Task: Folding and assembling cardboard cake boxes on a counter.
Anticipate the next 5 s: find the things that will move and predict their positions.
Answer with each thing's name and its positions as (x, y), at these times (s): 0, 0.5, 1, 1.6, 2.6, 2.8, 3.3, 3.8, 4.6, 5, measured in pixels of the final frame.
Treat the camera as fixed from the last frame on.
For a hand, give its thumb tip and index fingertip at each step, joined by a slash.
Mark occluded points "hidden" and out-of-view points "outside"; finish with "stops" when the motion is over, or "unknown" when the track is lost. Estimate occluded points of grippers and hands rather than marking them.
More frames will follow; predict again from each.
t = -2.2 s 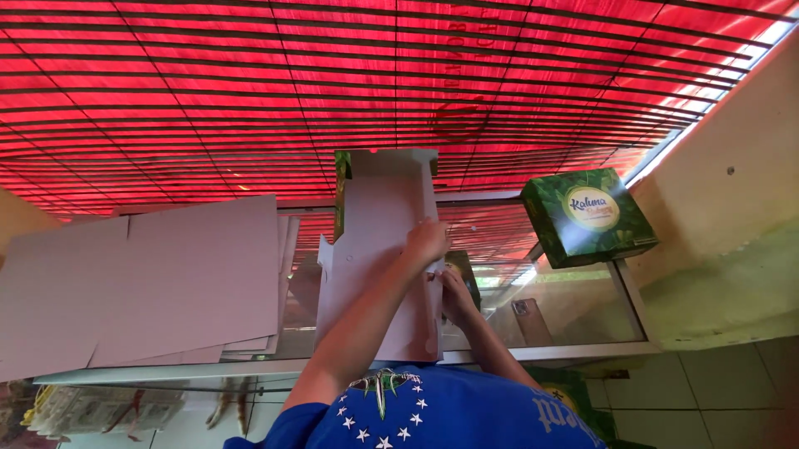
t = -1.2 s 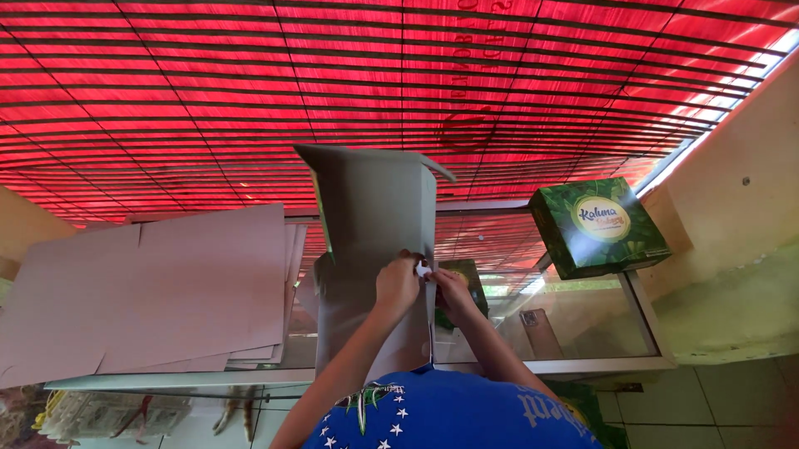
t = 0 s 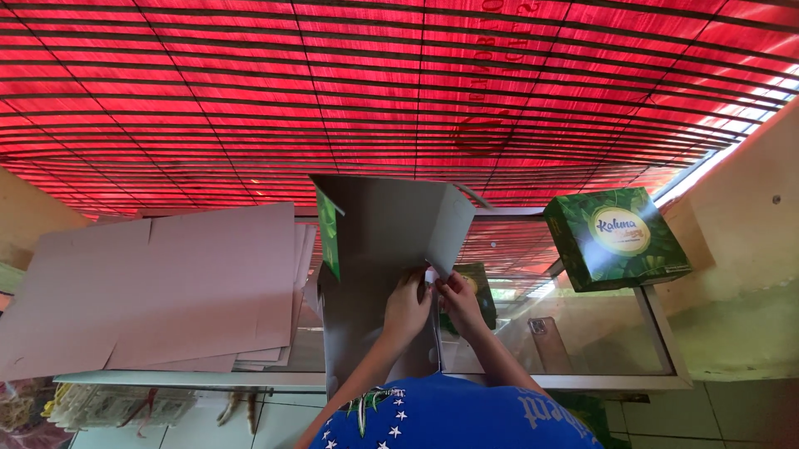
left hand: (430, 288)/(424, 268) (447, 301)/(435, 268) (445, 292)/(432, 265) (425, 276)/(424, 260) (427, 269)/(429, 268) (430, 274)/(438, 276) (442, 297)/(432, 279) (438, 295)/(434, 281) (439, 338)/(433, 323) (443, 342)/(436, 324)
right hand: (441, 282)/(437, 271) (443, 280)/(435, 274) (444, 280)/(437, 273) (442, 282)/(443, 280) (449, 284)/(438, 273) (444, 285)/(437, 275) (445, 284)/(439, 272) (453, 280)/(448, 273) (468, 270)/(451, 269) (473, 271)/(453, 271)

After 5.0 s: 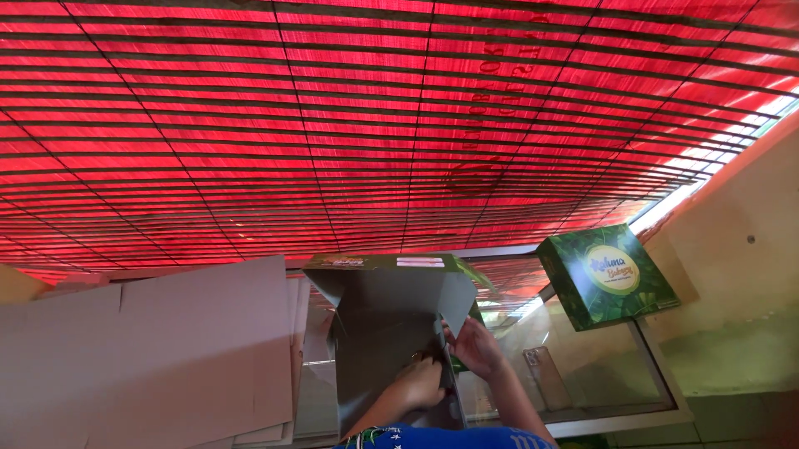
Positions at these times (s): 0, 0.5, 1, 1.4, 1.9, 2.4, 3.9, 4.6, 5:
green cardboard cake box: (390, 328) (392, 329) (396, 328) (397, 323) (399, 322) (401, 325) (363, 354) (347, 346) (351, 346)
left hand: (444, 393)/(435, 374) (445, 391)/(439, 376) (447, 394)/(438, 377) (434, 421)/(421, 402) (422, 419)/(413, 392) (423, 423)/(416, 397) (423, 340)/(418, 334) (358, 348)/(361, 344) (336, 352)/(344, 342)
right hand: (468, 316)/(447, 317) (469, 317)/(448, 315) (472, 316)/(450, 316) (475, 313)/(456, 314) (493, 316)/(474, 302) (466, 307)/(474, 282) (420, 341)/(420, 329) (420, 349)/(415, 339) (418, 360)/(411, 348)

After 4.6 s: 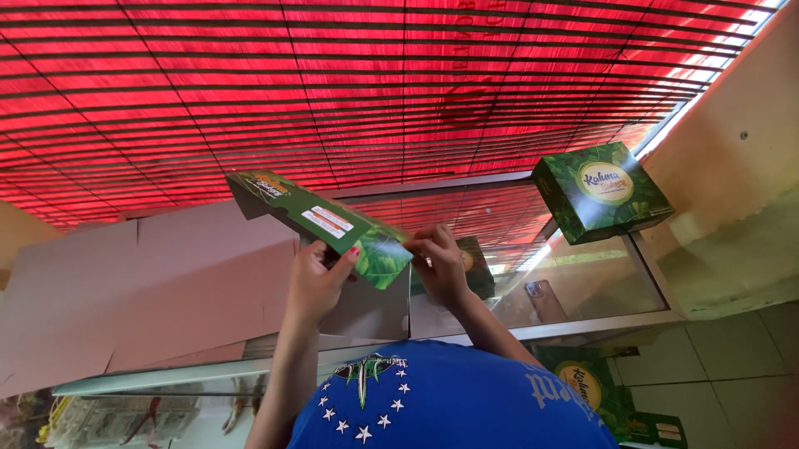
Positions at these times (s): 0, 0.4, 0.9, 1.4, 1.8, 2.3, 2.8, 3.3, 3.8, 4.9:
green cardboard cake box: (343, 252) (345, 249) (351, 242) (363, 244) (365, 243) (362, 242) (365, 242) (378, 240) (381, 236) (386, 250)
left hand: (353, 252)/(356, 250) (332, 253)/(339, 247) (323, 242)/(321, 247) (352, 246)/(347, 241) (386, 263)/(379, 260) (391, 270)/(387, 269) (398, 269)/(396, 266) (411, 267)/(411, 265) (420, 272)/(422, 256) (432, 280)/(436, 272)
right hand: (413, 255)/(407, 244) (411, 261)/(402, 249) (408, 265)/(399, 253) (399, 269)/(408, 261) (406, 262)/(418, 261) (407, 262)/(419, 263) (409, 264)/(419, 262) (427, 259)/(439, 264) (432, 256)/(447, 264) (449, 292)/(454, 280)

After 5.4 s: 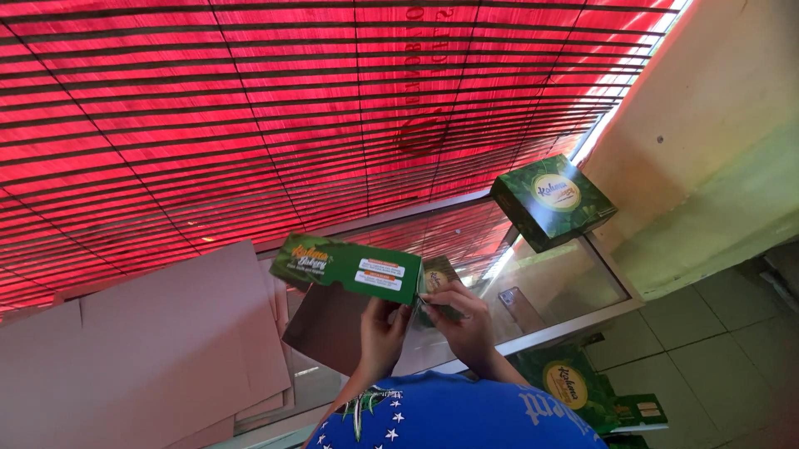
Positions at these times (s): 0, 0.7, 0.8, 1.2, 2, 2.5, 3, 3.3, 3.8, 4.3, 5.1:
green cardboard cake box: (348, 296) (347, 296) (346, 297) (348, 293) (423, 273) (413, 274) (413, 273) (430, 281) (432, 281) (433, 282) (440, 284)
left hand: (408, 307)/(405, 292) (408, 304)/(401, 286) (406, 303)/(390, 282) (404, 307)/(399, 285) (366, 277)/(330, 243) (366, 259)/(332, 222) (372, 277)/(336, 238) (387, 287)/(365, 248) (373, 295)/(367, 256) (375, 289)/(371, 280) (384, 294)/(384, 286)
right hand: (429, 311)/(428, 299) (419, 311)/(418, 301) (417, 314)/(421, 303) (411, 312)/(420, 297) (496, 217)/(478, 197) (479, 232)/(473, 218) (417, 278)/(418, 257) (390, 311)/(390, 285) (398, 303)/(396, 285) (396, 303)/(395, 285) (400, 301)/(403, 281)

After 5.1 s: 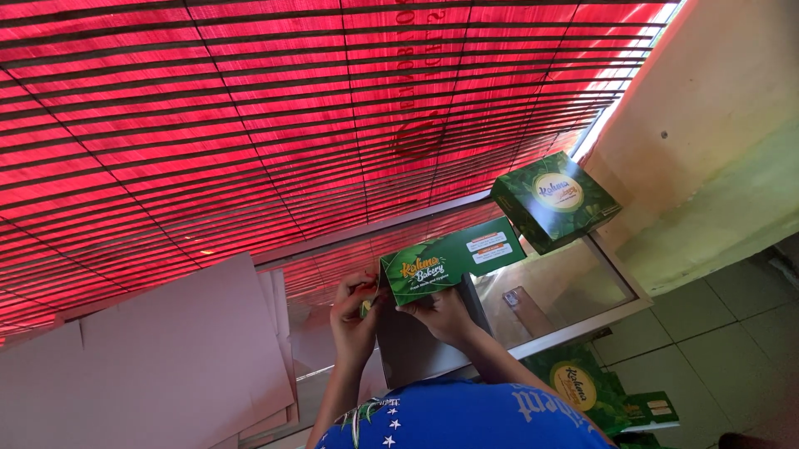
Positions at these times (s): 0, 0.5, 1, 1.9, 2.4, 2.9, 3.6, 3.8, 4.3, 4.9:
green cardboard cake box: (439, 289) (443, 288) (447, 286) (444, 288) (441, 285) (448, 272) (458, 264) (459, 262) (452, 261) (448, 264)
left hand: (383, 302)/(383, 294) (391, 299)/(388, 293) (381, 299)/(380, 291) (381, 298)/(379, 288) (388, 302)/(387, 297) (399, 301)/(396, 279) (408, 304)/(408, 285) (401, 298)/(401, 281) (397, 297)/(390, 276) (416, 297)/(369, 267)
right hand: (400, 309)/(401, 287) (400, 306)/(403, 288) (402, 302)/(402, 285) (397, 303)/(397, 287) (398, 302)/(397, 285) (399, 292)/(397, 276) (416, 274)/(415, 273) (422, 270)/(423, 268) (416, 276)/(409, 278) (413, 276)/(411, 274)

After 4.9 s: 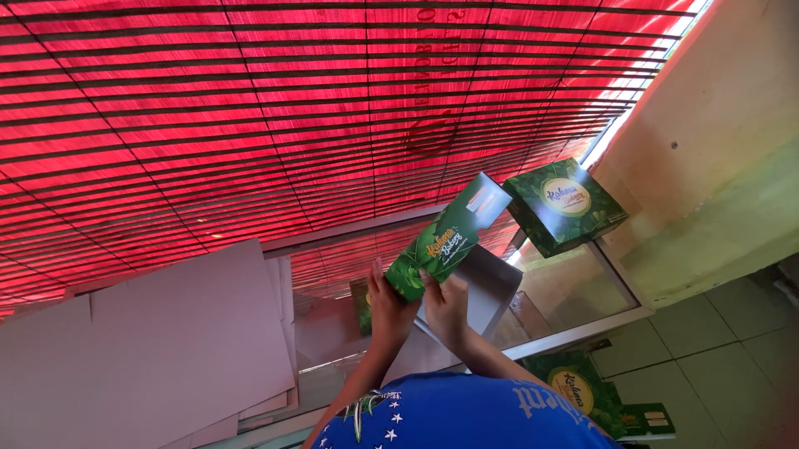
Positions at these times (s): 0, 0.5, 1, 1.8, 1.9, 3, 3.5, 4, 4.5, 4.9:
left hand: (421, 293)/(376, 259) (395, 290)/(363, 260) (402, 296)/(376, 261) (407, 304)/(386, 272) (409, 305)/(387, 270) (391, 315)/(383, 292) stops
right hand: (422, 270)/(420, 269) (389, 294)/(391, 274) (387, 289)/(386, 276) (394, 293)/(391, 276) (393, 293)/(391, 279) (389, 295)/(391, 281) (390, 291)/(390, 281) (386, 284)/(387, 275) stops

